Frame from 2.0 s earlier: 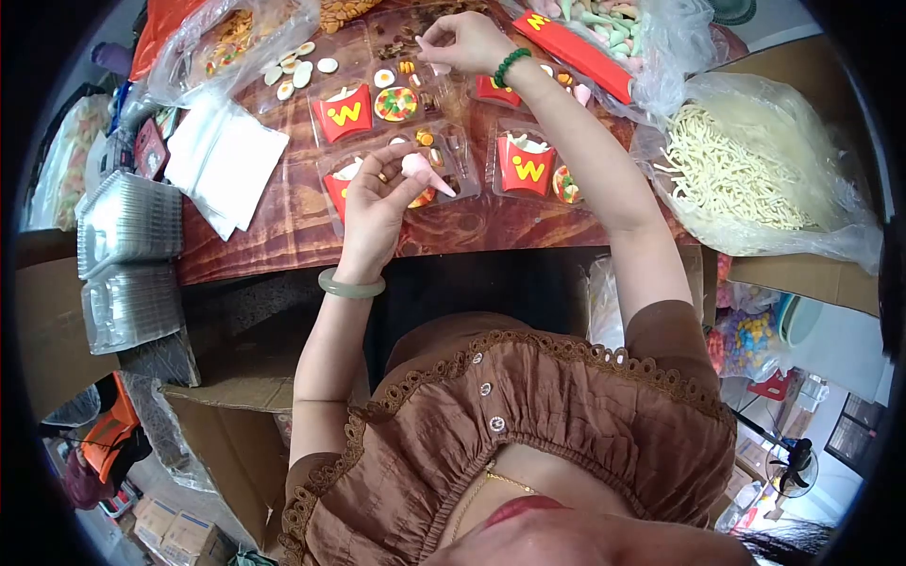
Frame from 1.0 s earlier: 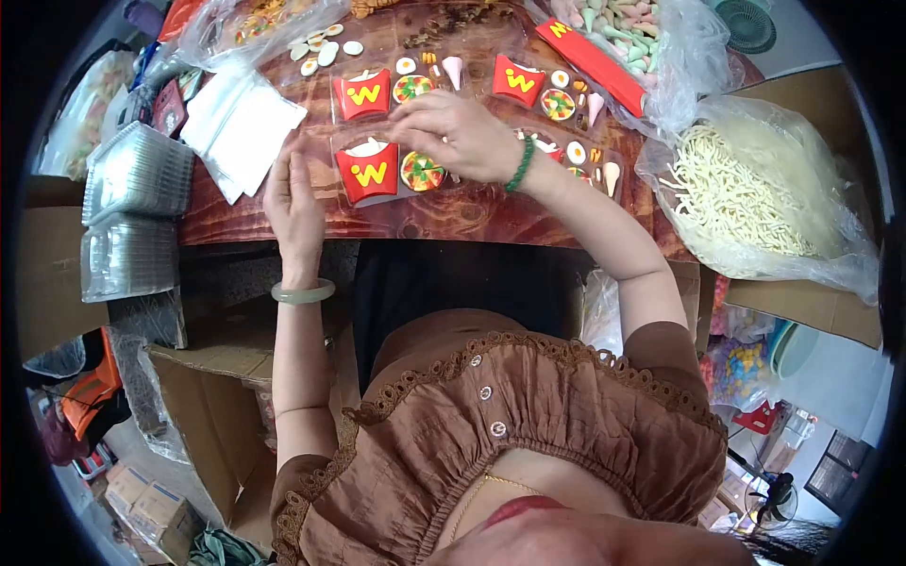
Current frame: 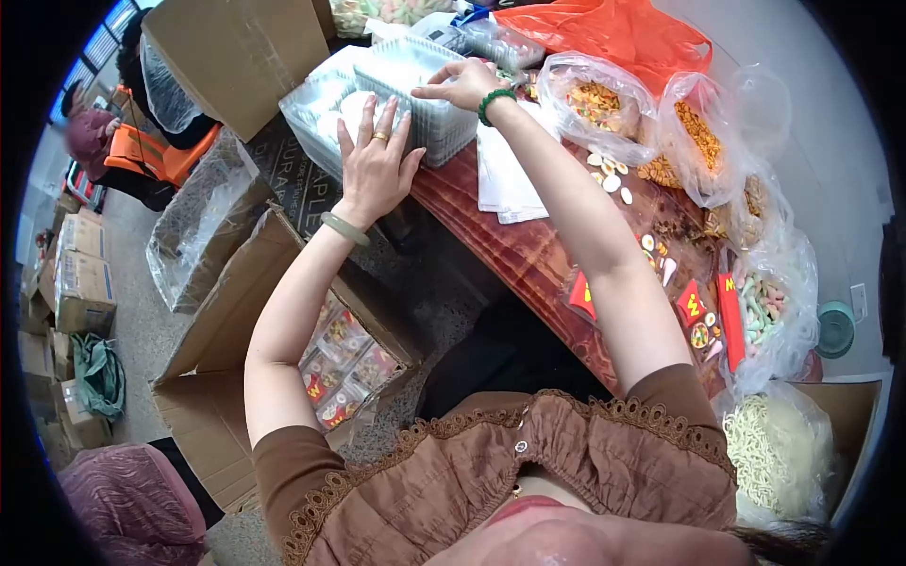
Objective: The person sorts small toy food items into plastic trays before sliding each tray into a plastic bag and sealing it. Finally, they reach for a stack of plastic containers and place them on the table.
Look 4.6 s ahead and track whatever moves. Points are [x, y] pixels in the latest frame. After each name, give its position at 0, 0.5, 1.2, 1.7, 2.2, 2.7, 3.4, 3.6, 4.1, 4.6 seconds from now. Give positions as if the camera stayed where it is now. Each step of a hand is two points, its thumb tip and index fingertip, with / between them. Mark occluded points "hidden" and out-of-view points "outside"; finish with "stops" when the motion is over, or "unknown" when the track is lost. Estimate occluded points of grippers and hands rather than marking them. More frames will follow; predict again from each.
clear tray of toy food: [602, 301] [602, 301] [602, 301] [602, 301] [602, 301] [602, 301] [609, 303] [614, 312] [622, 317] [622, 317]
clear plastic tray lid: [411, 68] [411, 68] [408, 65] [413, 58] [471, 60] [649, 297] [619, 305] [621, 311] stops
left hand: [419, 150]/[408, 116] [416, 149]/[404, 111] [424, 134]/[411, 96] [431, 137]/[414, 100] [427, 69]/[349, 30] [607, 267]/[594, 268] [538, 220]/[538, 192] [538, 222]/[534, 205] [541, 227]/[535, 219] [530, 200]/[523, 201]
right hand: [413, 98]/[435, 87] [416, 95]/[432, 87] [424, 97]/[430, 97] [433, 96]/[438, 92] [523, 72]/[519, 74] [657, 297]/[686, 245] [603, 339]/[616, 282] [609, 346]/[618, 290] [615, 281]/[622, 254] [601, 251]/[609, 220]

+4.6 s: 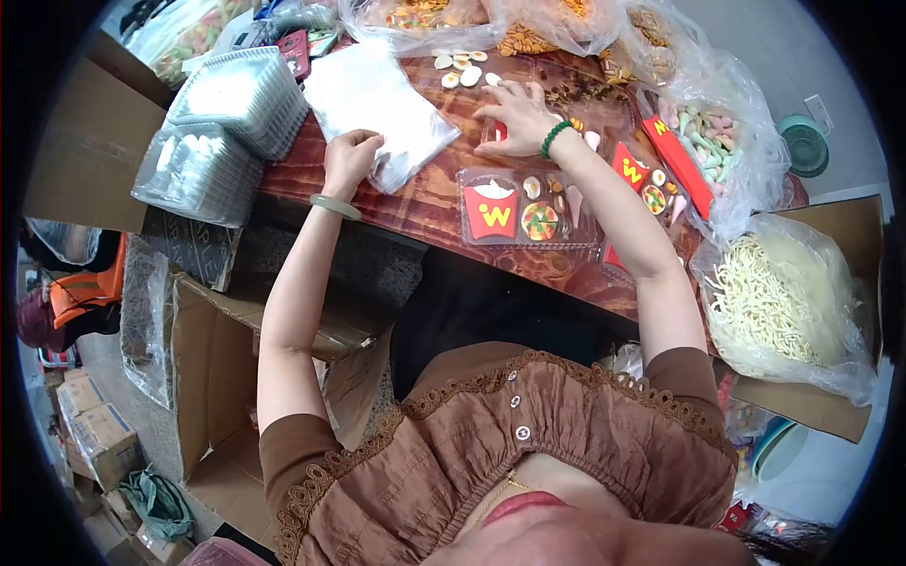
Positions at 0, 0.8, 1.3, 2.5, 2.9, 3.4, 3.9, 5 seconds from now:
pink toy ice cream cone: [575, 204] hidden hidden hidden hidden hidden hidden [497, 238]
clear tray of toy food: [527, 209] [527, 209] [519, 217] [489, 202] [489, 201] [499, 209] [480, 219] [452, 207]
clear plastic tray lid: [527, 207] [527, 207] [519, 215] [489, 199] [489, 198] [499, 208] [480, 219] [452, 207]
clear plastic bag: [389, 120] [388, 120] [402, 128] [404, 142] [406, 144] [424, 169] [431, 183] [446, 201]
left hand: [380, 137]/[378, 141] [389, 149]/[386, 146] [424, 173]/[410, 168] [420, 175]/[419, 157] [418, 192]/[434, 174] [427, 222]/[424, 221] [453, 210]/[445, 177] [487, 219]/[499, 187]
right hand: [482, 150]/[478, 114] [510, 229]/[491, 149] [510, 258]/[494, 187] [481, 230]/[459, 172] [480, 229]/[464, 164] [477, 234]/[486, 168] [481, 258]/[496, 170] [496, 263]/[510, 214]

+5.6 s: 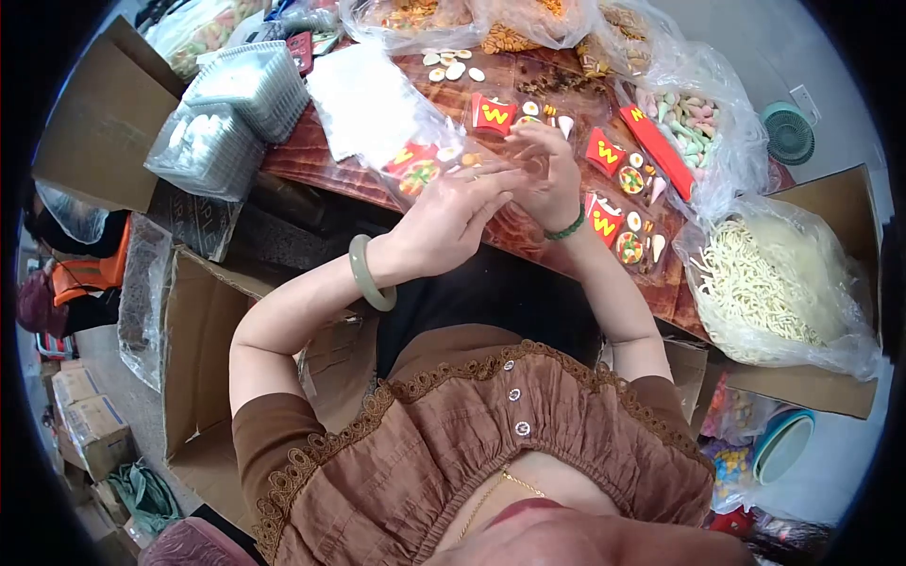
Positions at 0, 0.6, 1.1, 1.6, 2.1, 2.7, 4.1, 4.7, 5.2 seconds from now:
pink toy ice cream cone: [466, 230] [454, 260] [481, 214] [490, 217] [490, 217] [490, 216] hidden hidden hidden
clear tray of toy food: [432, 170] [439, 279] [458, 259] [463, 264] [464, 268] [481, 267] [496, 303] [484, 282] [484, 282]
clear plastic tray lid: [432, 170] [439, 279] [458, 259] [463, 264] [464, 268] [481, 267] [496, 303] [484, 282] [484, 282]
clear plastic bag: [439, 167] [440, 263] [459, 248] [464, 253] [465, 259] [481, 265] [496, 303] [484, 282] [484, 282]
left hand: [502, 196]/[525, 173] [447, 196]/[469, 195] [445, 175]/[459, 176] [454, 187]/[465, 182] [460, 185]/[466, 174] [448, 209]/[451, 196] [489, 310]/[511, 272] [263, 130]/[245, 106] [248, 123]/[229, 97]
right hand: [494, 176]/[521, 139] [490, 226]/[487, 223] [468, 175]/[468, 162] [479, 161]/[478, 156] [474, 178]/[470, 169] [509, 215]/[502, 192] [530, 304]/[521, 274] [227, 98]/[245, 77] [231, 94]/[249, 77]

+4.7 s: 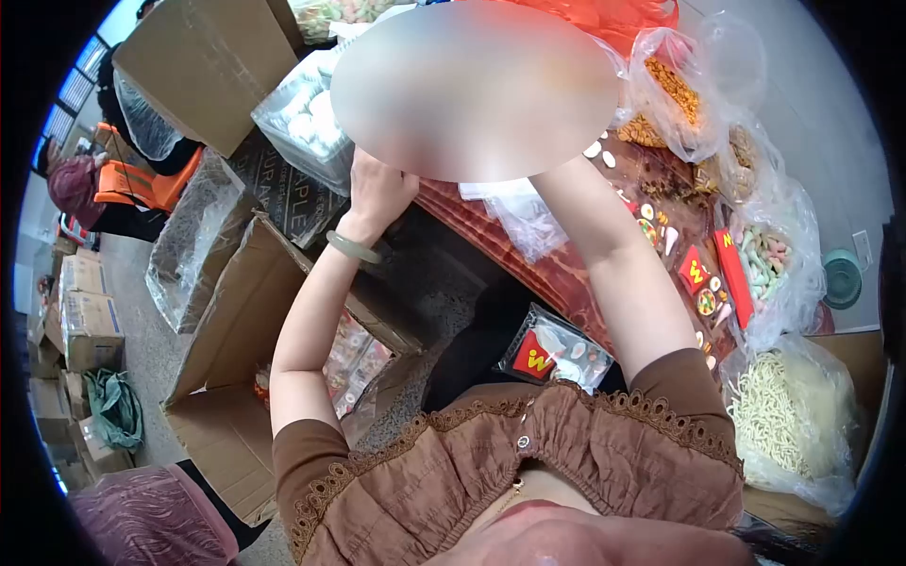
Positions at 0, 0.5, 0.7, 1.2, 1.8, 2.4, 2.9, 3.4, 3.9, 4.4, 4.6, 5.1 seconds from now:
clear tray of toy food: [650, 226] [650, 226] [650, 226] [650, 226] [650, 226] [640, 225] [627, 235] [631, 231] [631, 229] [631, 226] [630, 231] [601, 288]
clear plastic tray lid: hidden hidden hidden [376, 58] [598, 142] [641, 222] [628, 233] [632, 229] [632, 226] [632, 224] [630, 229] [602, 285]
left hand: [419, 147]/[408, 113] [396, 127]/[384, 90] [397, 125]/[387, 86] [388, 113]/[380, 96] [508, 130]/[507, 115] [615, 198]/[602, 192] [548, 235]/[546, 215] [540, 219]/[538, 213] [542, 234]/[543, 222] [544, 204]/[534, 203] [554, 217]/[543, 204] [547, 212]/[534, 205]
right hand: [383, 91]/[403, 75] [383, 86]/[401, 75] [384, 85]/[398, 73] [388, 95]/[398, 87] [656, 173]/[655, 173] [626, 250]/[643, 187] [598, 255]/[636, 204] [602, 245]/[646, 210] [602, 245]/[646, 208] [603, 244]/[648, 206] [606, 251]/[645, 208] [602, 323]/[593, 254]

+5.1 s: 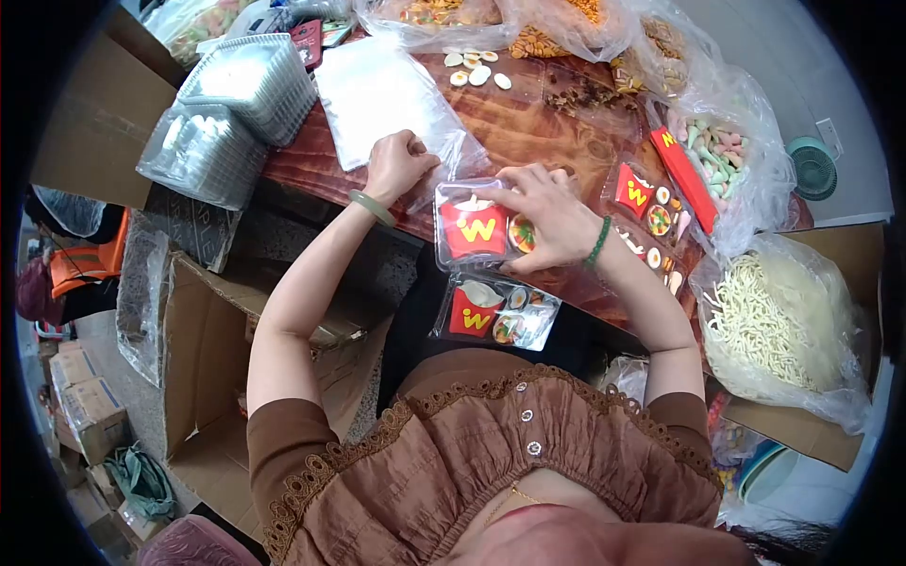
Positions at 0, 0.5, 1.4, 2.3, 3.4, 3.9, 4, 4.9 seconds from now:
pale pink toy ice cream cone: hidden hidden hidden [526, 222] [499, 253] [496, 250] [492, 246] [498, 251]
clear tray of toy food: [503, 226] [500, 205] [499, 187] [483, 190] [487, 303] stops
clear plastic tray lid: [503, 224] [501, 203] [499, 184] [483, 190] [486, 300] stops
clear plastic bag: [411, 125] [415, 128] [418, 136] [459, 164] [486, 291] stops
left hand: [433, 158]/[419, 155] [432, 157]/[426, 150] [437, 178]/[434, 171] [485, 192]/[491, 164] [457, 216]/[464, 215] [455, 213]/[465, 209] [456, 207]/[465, 200] [456, 209]/[462, 209]
right hand: [515, 266]/[480, 192] [509, 237]/[487, 167] [495, 216]/[493, 151] [541, 237]/[520, 193] [503, 221]/[506, 208] [468, 207]/[466, 199] stops

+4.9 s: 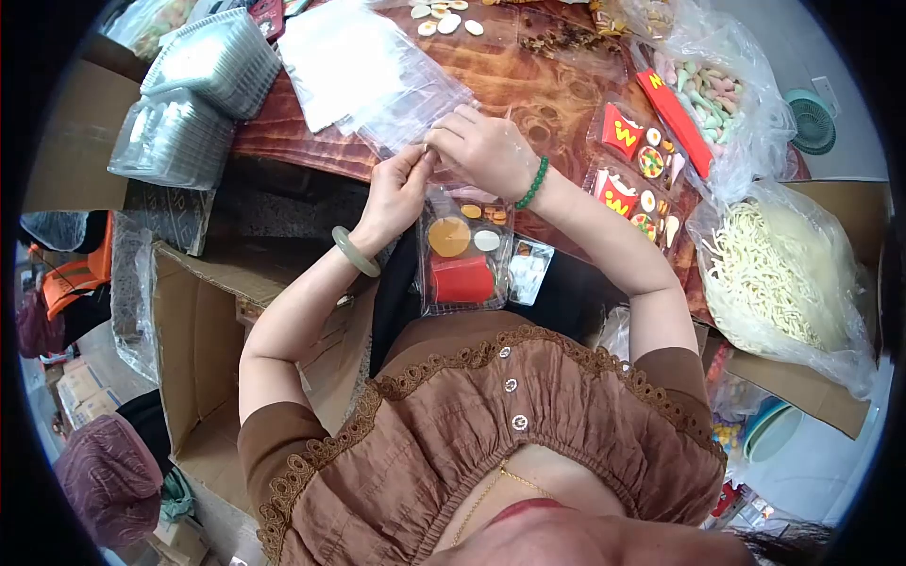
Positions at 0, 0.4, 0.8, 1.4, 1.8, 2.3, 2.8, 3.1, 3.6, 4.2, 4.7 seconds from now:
pale pink toy ice cream cone: [476, 195] [462, 184] [464, 194] [461, 208] hidden hidden hidden hidden hidden hidden hidden
clear tray of toy food: [466, 246] [458, 238] [460, 246] [456, 259] [477, 239] [443, 263] stops
clear plastic tray lid: [466, 246] [458, 238] [460, 246] [456, 259] [477, 239] [443, 263] stops
clear plastic bag: [466, 236] [458, 227] [460, 245] [456, 257] [474, 240] [443, 263] stops
left hand: [428, 156]/[436, 156] [409, 158]/[421, 155] [412, 209]/[409, 206] [427, 234]/[426, 203] [506, 376]/[546, 341] [366, 182]/[352, 136] [202, 114]/[178, 90] [199, 99]/[183, 81] [193, 104]/[181, 83] [188, 117]/[179, 85] [192, 103]/[169, 84]
right hand: [438, 152]/[434, 139] [646, 65]/[634, 63] [498, 190]/[501, 185] [503, 191]/[497, 188] [529, 247]/[509, 233] [277, 56]/[281, 33] [189, 76]/[212, 47] [195, 70]/[205, 60] [195, 66]/[202, 53] [195, 72]/[207, 55] [178, 46]/[179, 38]

